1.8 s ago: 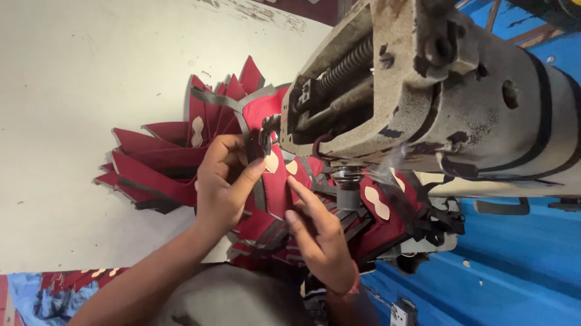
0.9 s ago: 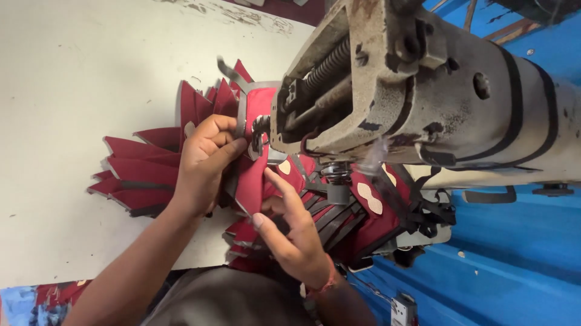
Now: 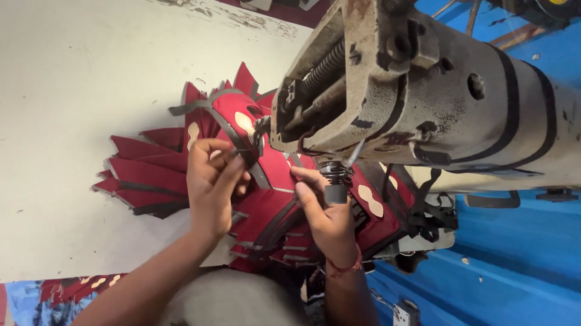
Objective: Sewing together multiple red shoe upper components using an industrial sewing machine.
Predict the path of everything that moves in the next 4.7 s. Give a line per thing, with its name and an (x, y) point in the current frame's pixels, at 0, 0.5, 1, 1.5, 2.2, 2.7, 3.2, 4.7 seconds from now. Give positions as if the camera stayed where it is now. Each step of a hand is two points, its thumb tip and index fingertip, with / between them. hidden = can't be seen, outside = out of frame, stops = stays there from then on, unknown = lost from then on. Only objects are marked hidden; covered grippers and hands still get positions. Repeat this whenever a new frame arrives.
red shoe upper with grey trim and cream patches: (257, 145) (258, 152) (253, 173) (247, 173) (254, 170) (247, 139) (234, 147) (217, 143)
red shoe upper with grey trim and cream patches: (291, 181) (291, 181) (291, 181) (291, 181) (291, 181) (291, 181) (291, 181) (250, 182)
left hand: (238, 161)/(227, 150) (230, 153)/(251, 139) (248, 182)/(253, 144) (237, 168)/(250, 142) (251, 168)/(254, 125) (233, 143)/(243, 108) (228, 154)/(216, 134) (248, 187)/(252, 157)
right hand: (300, 188)/(294, 171) (302, 179)/(315, 174) (261, 220)/(259, 184) (251, 237)/(250, 187) (549, 217)/(559, 210) (568, 164)/outside (572, 196)/outside (251, 233)/(258, 192)

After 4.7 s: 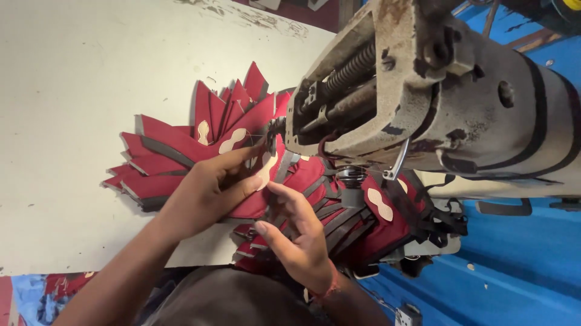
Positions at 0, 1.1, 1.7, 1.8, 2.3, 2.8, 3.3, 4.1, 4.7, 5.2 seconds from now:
red shoe upper with grey trim and cream patches: (263, 174) (267, 156) (268, 156) (268, 156) (267, 142) (271, 138) (270, 137) (257, 156) (269, 145) (268, 151)
left hand: (259, 179)/(263, 149) (265, 177)/(264, 153) (261, 162)/(264, 131) (255, 156)/(265, 124) (259, 144)/(264, 124) (254, 147)/(247, 131) (223, 106)/(229, 86) (242, 162)/(252, 156) (267, 169)/(257, 163) (260, 151)/(261, 143)
right hand: (260, 226)/(268, 185) (292, 205)/(288, 178) (286, 206)/(286, 176) (279, 206)/(280, 175) (284, 198)/(283, 168) (252, 225)/(253, 188) (275, 215)/(272, 188) (239, 240)/(240, 199) (300, 215)/(299, 182) (249, 223)/(267, 181)

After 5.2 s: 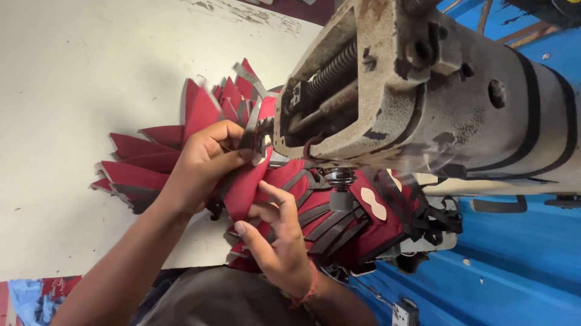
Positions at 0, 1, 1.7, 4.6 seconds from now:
red shoe upper with grey trim and cream patches: (257, 156) (254, 143) (254, 138) (215, 131)
left hand: (250, 155)/(251, 147) (242, 153)/(231, 149) (226, 145)/(248, 127) (220, 141)/(216, 118)
right hand: (241, 228)/(259, 185) (301, 178)/(291, 158) (293, 167)/(310, 144) unknown

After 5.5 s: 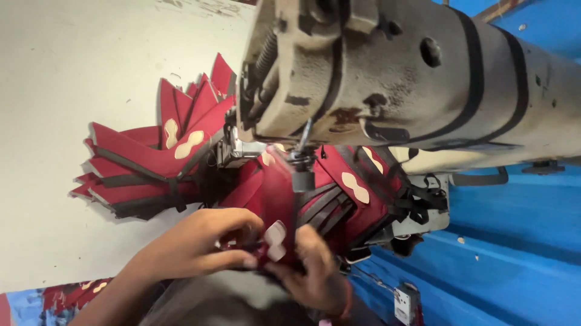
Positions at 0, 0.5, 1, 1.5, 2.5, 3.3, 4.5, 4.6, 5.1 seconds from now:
red shoe upper with grey trim and cream patches: (275, 213) (244, 164) (224, 169) (221, 159) (228, 151) (227, 150) (230, 139) stops
left hand: (252, 266)/(255, 243) (214, 146)/(220, 138) (218, 178)/(227, 148) (207, 163)/(224, 142) (225, 165)/(220, 148) (219, 141)/(228, 124) (200, 121)/(201, 91) (202, 119)/(206, 90) (193, 104)/(207, 92)
right hand: (274, 264)/(293, 229) (290, 188)/(284, 178) (226, 233)/(220, 200) (197, 244)/(201, 187) (257, 204)/(245, 182) (243, 203)/(243, 165) (224, 222)/(218, 186) (222, 221)/(216, 184) (234, 220)/(228, 189)

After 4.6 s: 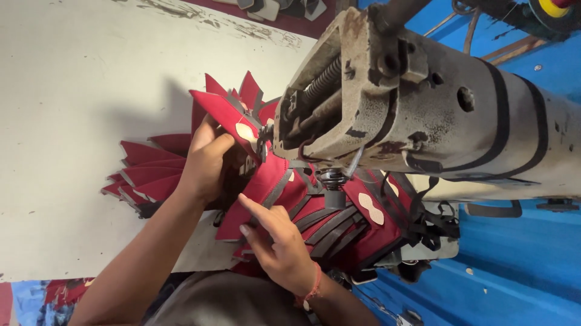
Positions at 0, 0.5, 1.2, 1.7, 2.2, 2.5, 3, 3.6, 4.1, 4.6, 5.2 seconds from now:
red shoe upper with grey trim and cream patches: (260, 154) (260, 154) (257, 165) (256, 164) (249, 166) (259, 158) (261, 156) (258, 158) (258, 150) stops
left hand: (234, 132)/(239, 106) (226, 118)/(240, 108) (236, 169)/(251, 154) (233, 167)/(251, 154) (238, 176)/(241, 161) (252, 178)/(247, 166) (254, 166)/(250, 158) (247, 155)/(251, 143) (242, 151)/(238, 144) (240, 152)/(231, 147) (262, 193)/(247, 171)
right hand: (243, 232)/(242, 196) (256, 232)/(254, 201) (305, 188)/(312, 164) (304, 183)/(308, 163) (281, 200)/(283, 177) (261, 228)/(265, 197) (266, 223)/(274, 186) (255, 223)/(266, 180) (278, 214)/(273, 173) (294, 190)/(285, 161) (288, 199)/(285, 169)

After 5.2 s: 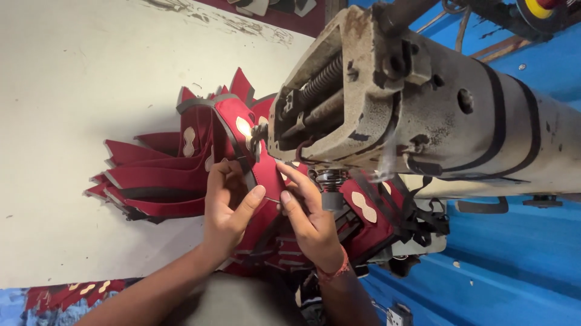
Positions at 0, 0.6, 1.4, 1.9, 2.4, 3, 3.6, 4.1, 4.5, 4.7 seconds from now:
red shoe upper with grey trim and cream patches: (255, 149) (258, 149) (245, 168) (248, 168) (248, 163) (249, 162) (224, 143) (224, 148) (218, 153) (218, 153)
left hand: (259, 190)/(243, 167) (261, 193)/(244, 164) (239, 171)/(244, 141) (249, 174)/(251, 138) (252, 169)/(255, 131) (252, 169)/(256, 130) (216, 138)/(237, 128) (221, 146)/(233, 131) (275, 211)/(264, 191) (283, 223)/(270, 201)
right hand: (285, 196)/(282, 166) (278, 205)/(281, 167) (255, 251)/(246, 210) (532, 217)/(565, 211) outside (564, 204)/(562, 178) unknown

